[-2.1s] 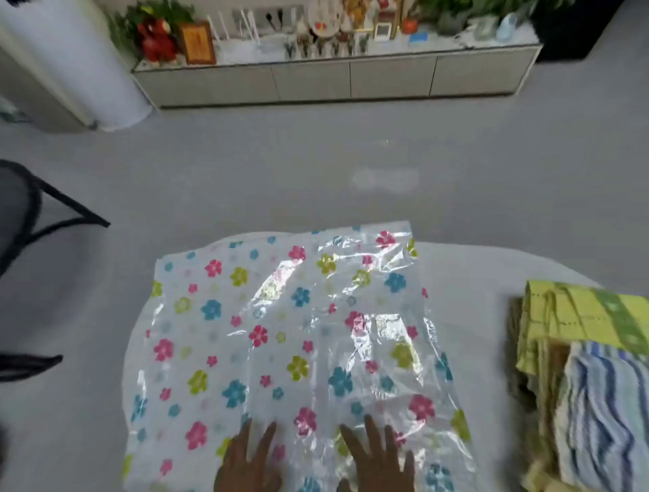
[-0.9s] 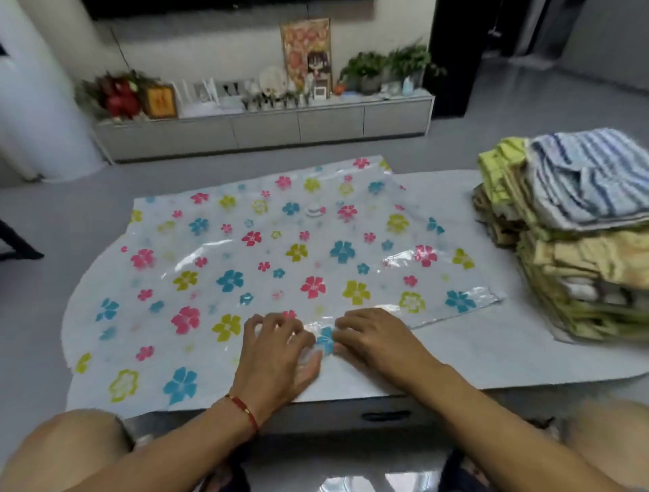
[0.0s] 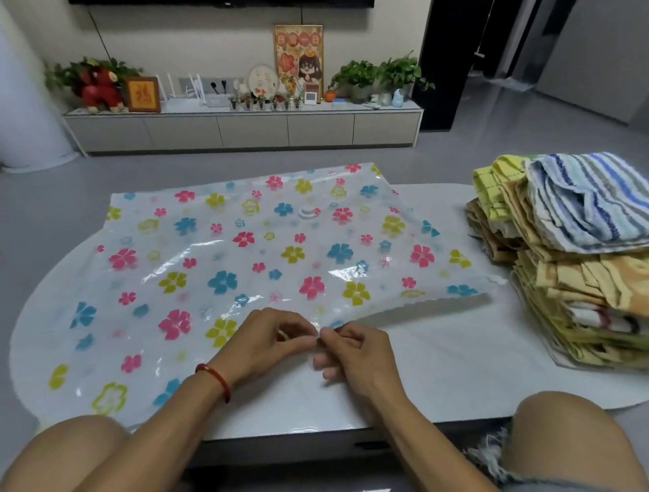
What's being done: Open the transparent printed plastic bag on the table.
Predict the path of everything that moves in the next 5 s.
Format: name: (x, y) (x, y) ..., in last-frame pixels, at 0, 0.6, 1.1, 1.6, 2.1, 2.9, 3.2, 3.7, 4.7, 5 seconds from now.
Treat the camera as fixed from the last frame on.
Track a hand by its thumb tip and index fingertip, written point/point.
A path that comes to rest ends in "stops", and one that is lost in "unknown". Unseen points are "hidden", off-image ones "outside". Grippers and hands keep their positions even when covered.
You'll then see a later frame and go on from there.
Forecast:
clear flower-print plastic bag: (259, 264) (249, 274) (255, 273) (258, 275) (255, 275) (238, 274) (236, 273) (231, 276) (272, 274) (270, 278)
left hand: (318, 340)/(319, 337) (311, 334)/(309, 339) (302, 325)/(306, 324) (314, 331)/(313, 339) (331, 362)/(306, 293) (314, 363)/(290, 283) (310, 363)/(279, 280) (299, 350)/(263, 273) (246, 359)/(266, 317) (190, 315)/(209, 304)
right hand: (322, 327)/(322, 341) (323, 336)/(319, 351) (332, 346)/(323, 362) (330, 353)/(324, 366) (327, 352)/(324, 352) (409, 326)/(393, 299) (413, 343)/(423, 317) (440, 328)/(450, 304) (269, 364)/(270, 334) (283, 379)/(277, 359)

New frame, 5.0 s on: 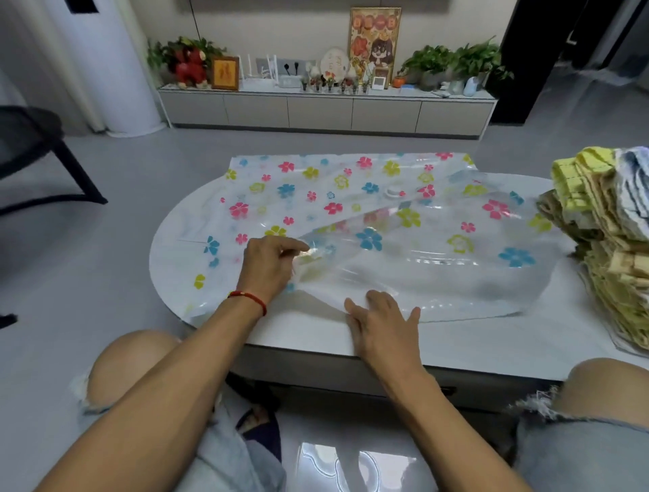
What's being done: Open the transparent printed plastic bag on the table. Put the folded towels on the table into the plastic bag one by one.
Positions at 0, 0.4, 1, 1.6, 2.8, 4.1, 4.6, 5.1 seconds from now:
clear flower-print plastic bag: (355, 233) (357, 238) (358, 236) (381, 244) (347, 231) (371, 232) (402, 199) (392, 216)
blue striped towel: (633, 191) (633, 191) (633, 191) (633, 191) (633, 191) (456, 239) (412, 184) (412, 190)
left hand: (290, 254)/(304, 247) (298, 293)/(314, 285) (266, 286)/(291, 276) (232, 221)/(246, 213) (414, 230)/(413, 170) (430, 174)/(449, 105) (437, 170)/(468, 94) (443, 184)/(466, 120)
right hand: (357, 317)/(351, 303) (324, 303)/(317, 292) (306, 306)/(294, 306) (309, 348)/(304, 329) (543, 230)/(533, 225) (477, 214)/(459, 194) (424, 189)/(425, 177) (495, 235)/(479, 238)

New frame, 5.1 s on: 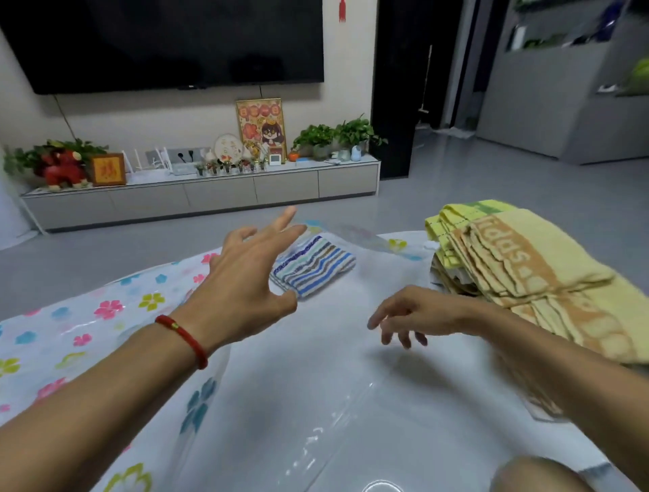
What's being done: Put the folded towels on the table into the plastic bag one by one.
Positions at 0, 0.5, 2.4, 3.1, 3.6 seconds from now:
clear flower-print plastic bag: (243, 350) (259, 350) (191, 378) (194, 410) (227, 407)
yellow towel with orange lettering: (527, 254) (507, 251) (239, 303) (218, 325) (218, 325)
yellow towel with orange lettering: (578, 323) (578, 323) (578, 323) (578, 323) (568, 310)
left hand: (299, 292)/(306, 217) (303, 302)/(310, 246) (205, 342)/(219, 255) (224, 364)/(253, 299) (298, 355)/(305, 284)
right hand: (386, 320)/(372, 326) (552, 242)/(532, 227) (215, 315)/(236, 295) (315, 379)/(302, 373) (605, 320)/(602, 296)

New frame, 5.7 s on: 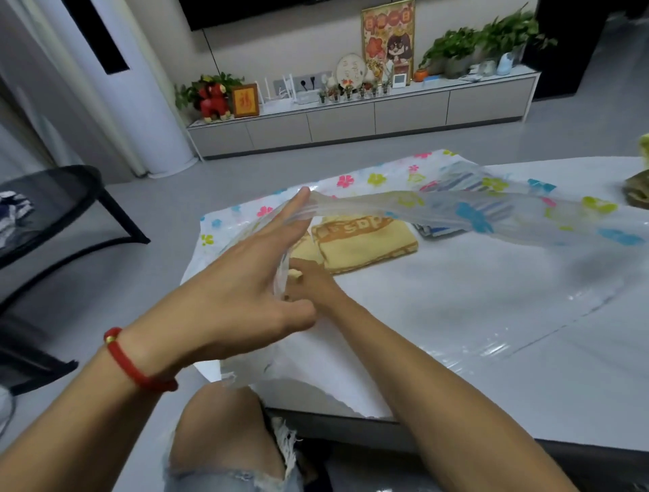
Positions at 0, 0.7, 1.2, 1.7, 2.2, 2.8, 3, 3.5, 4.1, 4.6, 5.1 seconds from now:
clear flower-print plastic bag: (396, 274) (400, 283) (408, 268) (427, 274) (420, 264) (429, 224) (426, 230) (398, 268) (431, 270) (423, 276) (389, 298)
yellow towel with orange lettering: (302, 254) (363, 244) stops
white towel with red and blue stripes: outside outside outside outside (584, 342) (461, 190) (462, 190) (448, 193) stops
yellow towel with orange logo: hidden hidden hidden hidden outside outside outside outside outside outside (497, 255)
left hand: (309, 306)/(329, 200) (402, 291)/(404, 225) (516, 302)/(520, 252) (533, 223)/(522, 156) (508, 154)/(511, 80) (519, 114)/(504, 46) (508, 141)/(505, 64) (509, 216)/(523, 128) (514, 247)/(516, 168) (518, 246)/(521, 171) (517, 255)/(517, 195)
right hand: (288, 284)/(278, 268) (516, 311)/(500, 306) outside outside (578, 293)/(534, 264) (460, 194)/(478, 179) (471, 198)/(501, 190) (534, 247)/(525, 253) outside outside (539, 206)/(531, 165)

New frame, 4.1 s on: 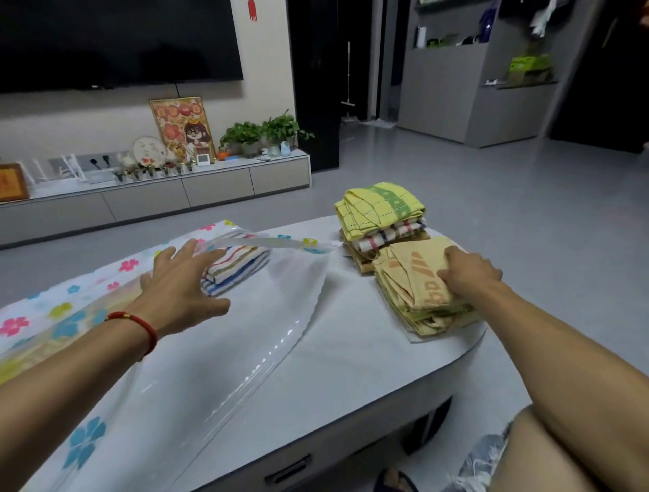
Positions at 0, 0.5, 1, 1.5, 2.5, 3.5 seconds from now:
clear flower-print plastic bag: (167, 340) (159, 348) (110, 383) (80, 380) (74, 371) (142, 373)
yellow towel with orange logo: (421, 272) (415, 284) (252, 304) (202, 343) (153, 296) (140, 296)
left hand: (230, 302)/(223, 244) (232, 301)/(226, 246) (215, 311)/(215, 265) (92, 303)/(97, 230) (74, 303)/(111, 237) (165, 320)/(170, 263)
right hand: (444, 270)/(452, 260) (424, 266)/(406, 257) (233, 270)/(234, 240) (193, 303)/(174, 298) (154, 323)/(162, 307) (439, 279)/(432, 262)

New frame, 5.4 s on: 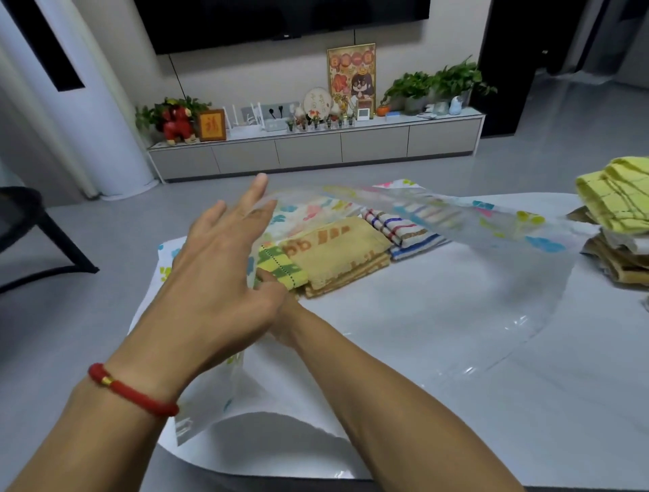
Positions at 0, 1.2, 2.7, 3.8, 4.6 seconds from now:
clear flower-print plastic bag: (355, 299) (394, 321) (366, 306) (436, 300) (448, 295)
yellow-green checked towel: (279, 266) (352, 260) stops
yellow towel with orange lettering: hidden outside (466, 270) (527, 264) (527, 264)
yellow-green towel with green band: (617, 193) (617, 193) (617, 193) (617, 193) outside
left hand: (278, 279)/(281, 182) (475, 298)/(474, 247) (472, 232)/(472, 178) (523, 251)/(483, 192) (526, 243)/(478, 187)
right hand: (234, 288)/(250, 273) outside (469, 291)/(475, 268) (626, 200)/outside outside

